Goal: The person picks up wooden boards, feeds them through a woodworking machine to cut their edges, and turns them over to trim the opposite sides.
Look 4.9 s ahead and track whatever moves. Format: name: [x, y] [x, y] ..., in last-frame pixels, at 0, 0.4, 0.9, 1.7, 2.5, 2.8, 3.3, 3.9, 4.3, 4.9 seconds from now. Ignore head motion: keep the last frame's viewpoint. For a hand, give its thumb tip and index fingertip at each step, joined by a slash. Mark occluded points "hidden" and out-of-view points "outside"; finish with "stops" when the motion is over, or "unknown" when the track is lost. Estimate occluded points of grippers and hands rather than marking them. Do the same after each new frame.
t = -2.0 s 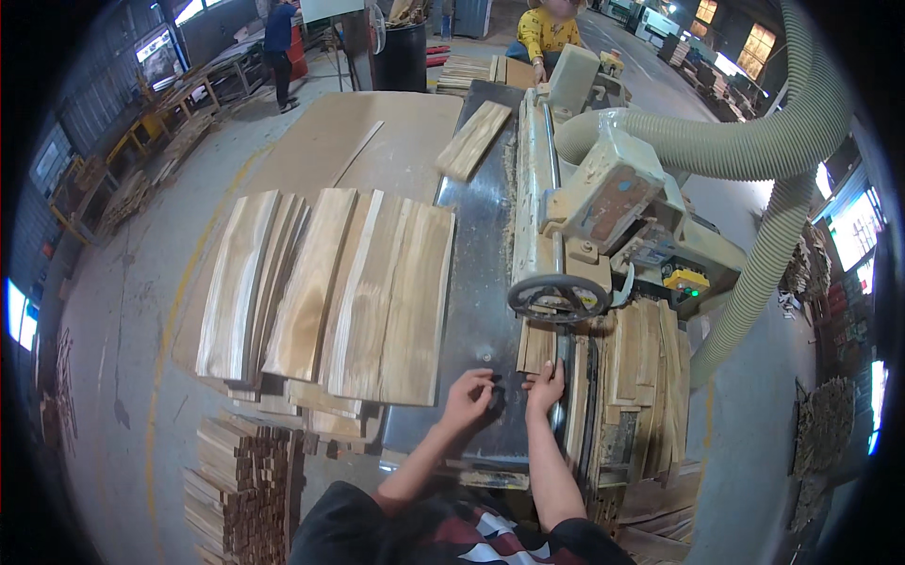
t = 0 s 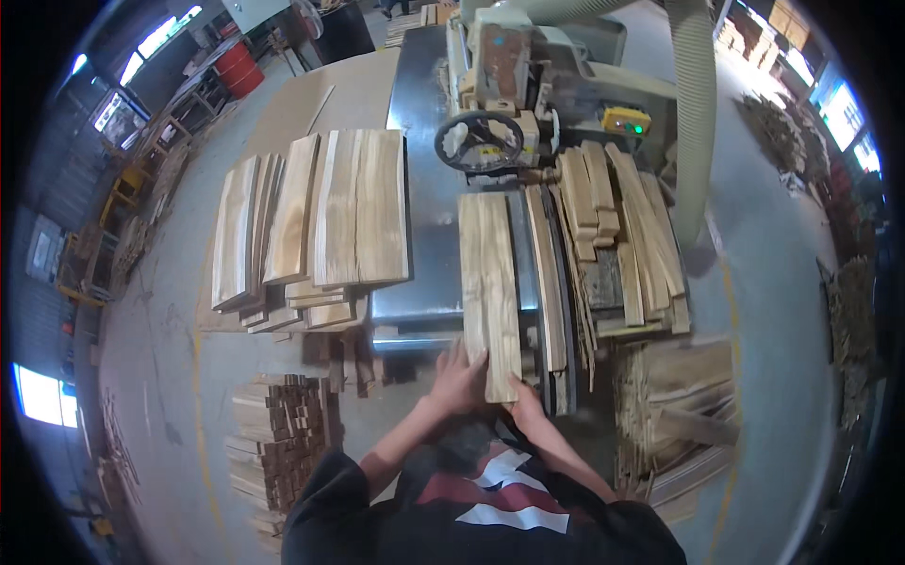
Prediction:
pale streaked wooden board: [489, 294] [508, 273] [504, 236] [499, 206] hidden hidden hidden hidden hidden hidden
wide wooden board with white edge: [362, 206] [362, 206] [362, 206] [360, 213] [434, 269] [473, 288] [481, 265] [475, 210] [455, 177] [429, 96]
left hand: [480, 402]/[483, 348] [492, 370]/[499, 313] [499, 318]/[503, 260] [353, 209]/[329, 201] [425, 298]/[399, 284] [467, 315]/[446, 302] [478, 279]/[463, 274] [473, 223]/[463, 222] [406, 188]/[391, 182] [393, 151]/[383, 145]
right hand: [508, 375]/[501, 372] [526, 352]/[511, 352] [530, 302]/[520, 323] [537, 229]/[528, 245] [473, 356]/[485, 352] [504, 377]/[504, 376] [523, 353]/[505, 362] [529, 297]/[519, 313] [532, 261]/[522, 278] [501, 253]/[497, 262]

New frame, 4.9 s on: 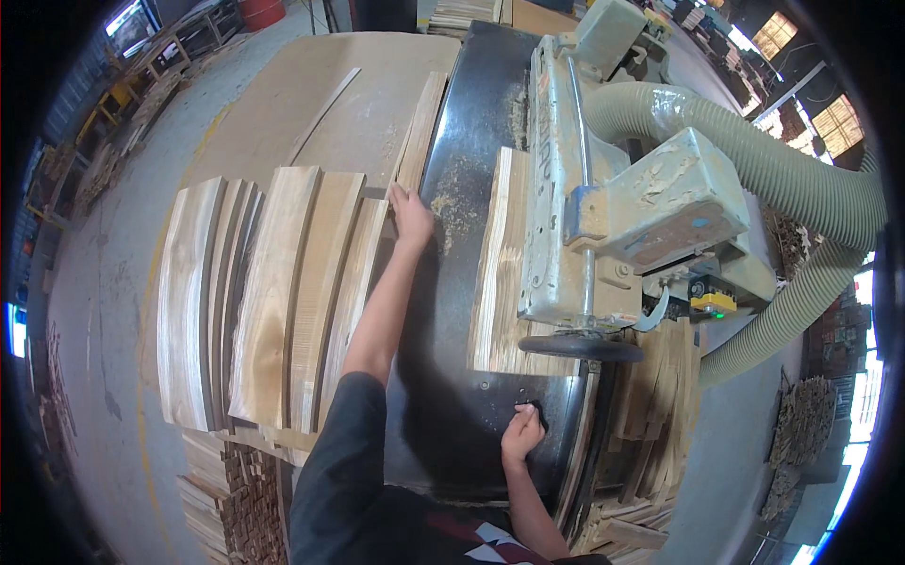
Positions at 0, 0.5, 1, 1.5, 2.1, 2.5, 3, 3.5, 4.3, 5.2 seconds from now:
narrow tan wooden board: [417, 134] [412, 126] [449, 329] [509, 443] [543, 417] [556, 386] [558, 369] [557, 363] hidden hidden
pale streaked wooden board: hidden hidden hidden hidden hidden hidden [410, 158] [407, 134] [471, 257] [531, 468]
left hand: [420, 204]/[407, 189] [422, 187]/[413, 173] [454, 402]/[431, 387] [495, 478]/[474, 455] [541, 430]/[520, 412] [553, 388]/[531, 367] [514, 387]/[522, 369] [410, 185]/[394, 170] [471, 316]/[456, 294] [505, 475]/[496, 441]
right hand: [528, 407]/[518, 409] [519, 403]/[512, 406] [504, 406]/[507, 406] [475, 505]/[477, 500] [516, 479]/[499, 486] [535, 448]/[511, 460] [551, 405]/[534, 418] [527, 390]/[524, 403] [530, 382]/[528, 392] [488, 524]/[485, 514]

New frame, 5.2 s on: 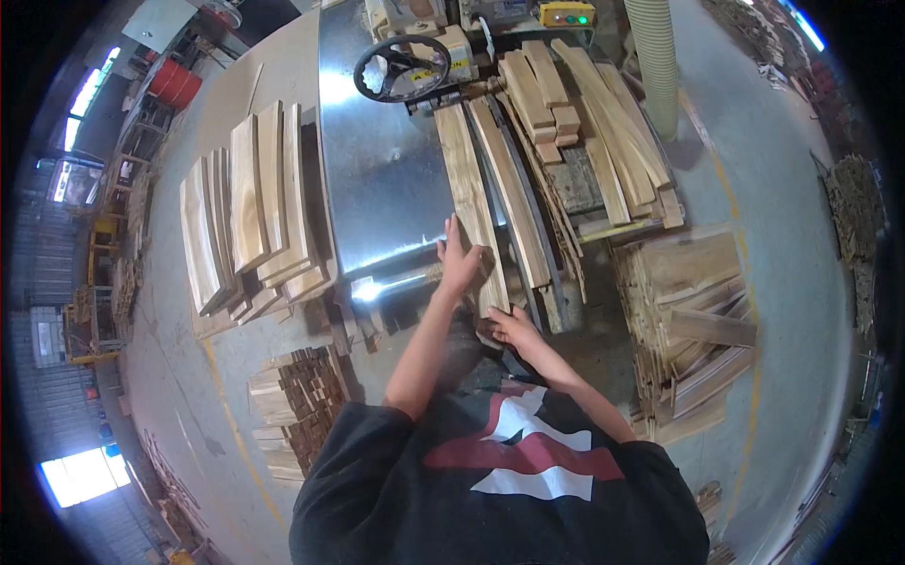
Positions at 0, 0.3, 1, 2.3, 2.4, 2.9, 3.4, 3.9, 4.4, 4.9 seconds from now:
pale streaked wooden board: [471, 205] [470, 208] [363, 159] [320, 57] [322, 57] [319, 57] [317, 33] [317, 33] [318, 53] [336, 90]
wide wooden board with white edge: [321, 46] [321, 46] [321, 46] [321, 46] [321, 46] [321, 46] [321, 46] [318, 51] [321, 79] [341, 122]
left hand: [479, 247]/[452, 215] [472, 253]/[456, 214] [368, 192]/[375, 189] [390, 159]/[380, 145] [389, 157]/[379, 143] [384, 155]/[375, 141] [392, 161]/[384, 148] [388, 158]/[379, 144] [334, 151]/[337, 147] [358, 170]/[340, 164]
right hand: [491, 310]/[491, 306] [494, 303]/[501, 288] [406, 238]/[408, 243] [337, 94]/[339, 102] [338, 93]/[339, 101] [332, 75]/[337, 77] [293, 104]/[296, 101] [311, 110]/[315, 85] [335, 144]/[335, 122] [383, 215]/[380, 188]

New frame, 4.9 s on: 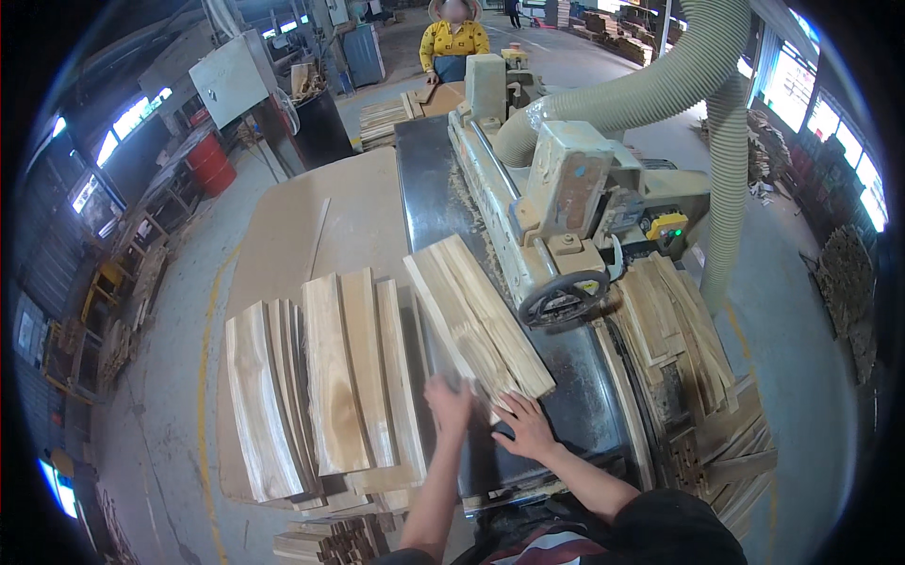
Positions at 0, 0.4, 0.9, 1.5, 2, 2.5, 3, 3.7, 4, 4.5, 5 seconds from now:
pale streaked wooden board: [498, 314] [568, 395] [631, 458] [650, 440] [661, 458] [661, 458] [586, 413] [570, 350] hidden hidden hidden
wide wooden board with white edge: [458, 328] [515, 389] [563, 448] [575, 428] [576, 435] [578, 441] [575, 441] [526, 376] [532, 367] [527, 310] [527, 310]
wooden board with brown knot: [335, 374] [335, 374] [335, 374] [335, 374] [335, 374] [335, 374] [335, 374] [335, 374] [343, 385] [394, 401] [508, 467]
left hand: [470, 382]/[446, 370] [547, 441]/[509, 427] [563, 477]/[531, 461] [573, 470]/[544, 452] unknown
right hand: [498, 435]/[498, 408] [550, 502]/[551, 479] [558, 541]/[564, 521] [646, 514]/[643, 511] unknown

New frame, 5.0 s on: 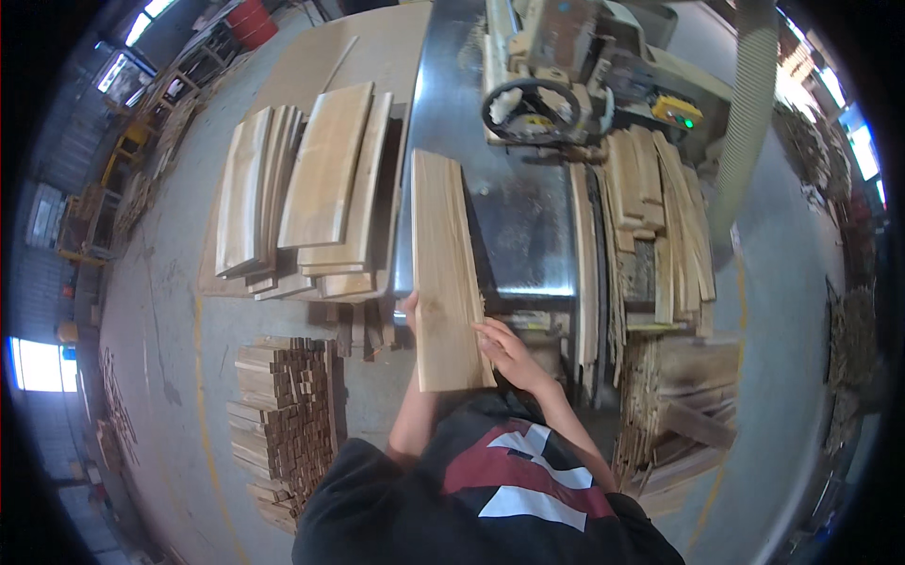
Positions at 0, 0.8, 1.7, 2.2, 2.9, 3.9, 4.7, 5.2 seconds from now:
wooden board with brown knot: [448, 274] [540, 245] [545, 226] stops
left hand: [416, 286]/[458, 270] [557, 280]/[537, 250] stops
right hand: [484, 338]/[478, 323] [539, 340]/[521, 345] [544, 306]/[546, 282] [544, 312]/[547, 293] stops

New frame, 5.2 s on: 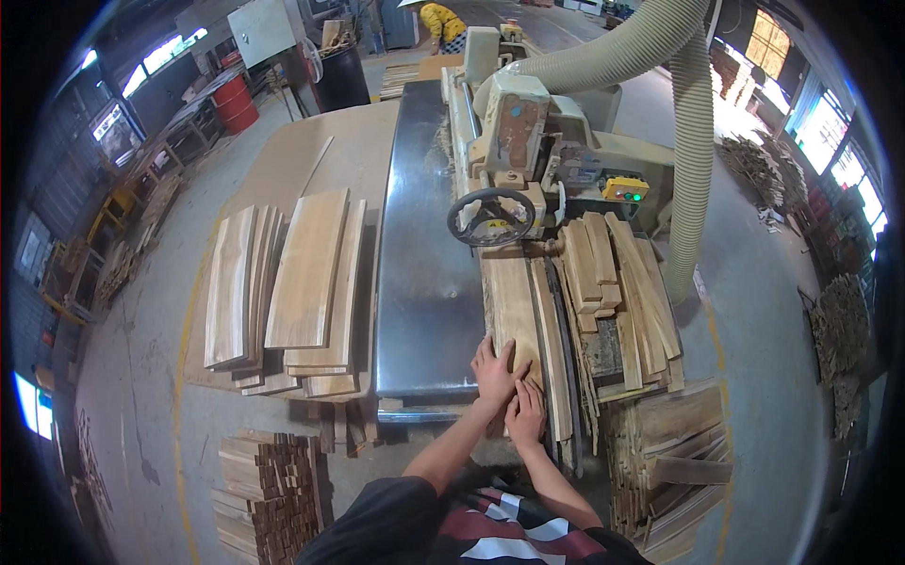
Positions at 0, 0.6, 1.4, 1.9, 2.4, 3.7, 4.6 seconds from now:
wooden board with brown knot: [511, 322] [511, 325] [498, 292] [492, 270] [494, 257] hidden hidden
wide smooth tan wooden board: [305, 268] [305, 268] [305, 268] [307, 279] [361, 341] [480, 372] [489, 302]
left hand: [528, 362]/[510, 340] [516, 362]/[505, 342] [506, 285]/[501, 279] [318, 276]/[294, 278] [382, 390]/[347, 386] [471, 411]/[437, 390] [494, 341]/[459, 321]
right hand: [517, 398]/[518, 381] [512, 403]/[517, 381] [514, 325]/[514, 322] [512, 286]/[515, 287] [465, 357]/[464, 353] [491, 441]/[516, 423] [504, 370]/[514, 352]

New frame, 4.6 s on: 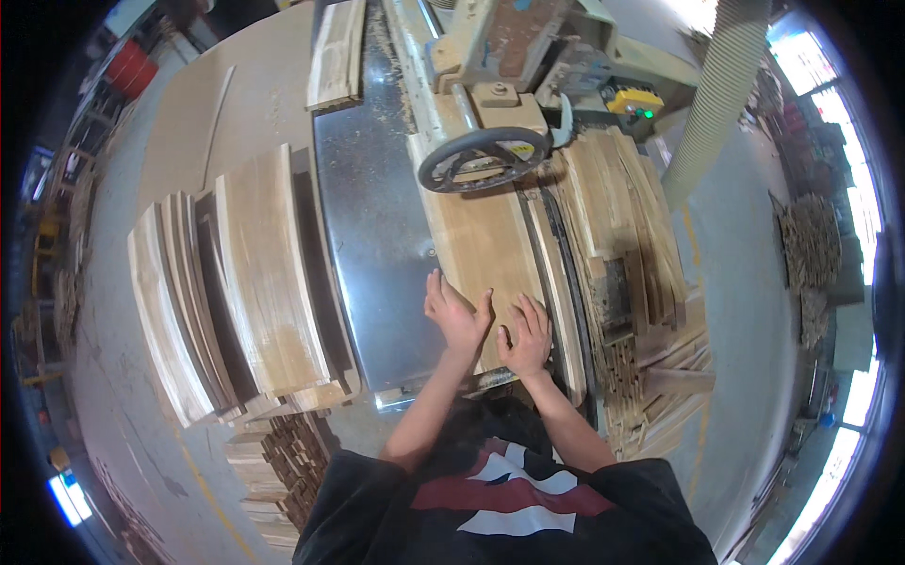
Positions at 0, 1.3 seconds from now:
wide smooth tan wooden board: [481, 254] [493, 302]
left hand: [488, 292]/[441, 274] [462, 348]/[428, 331]
right hand: [504, 327]/[513, 305] [483, 395]/[499, 360]

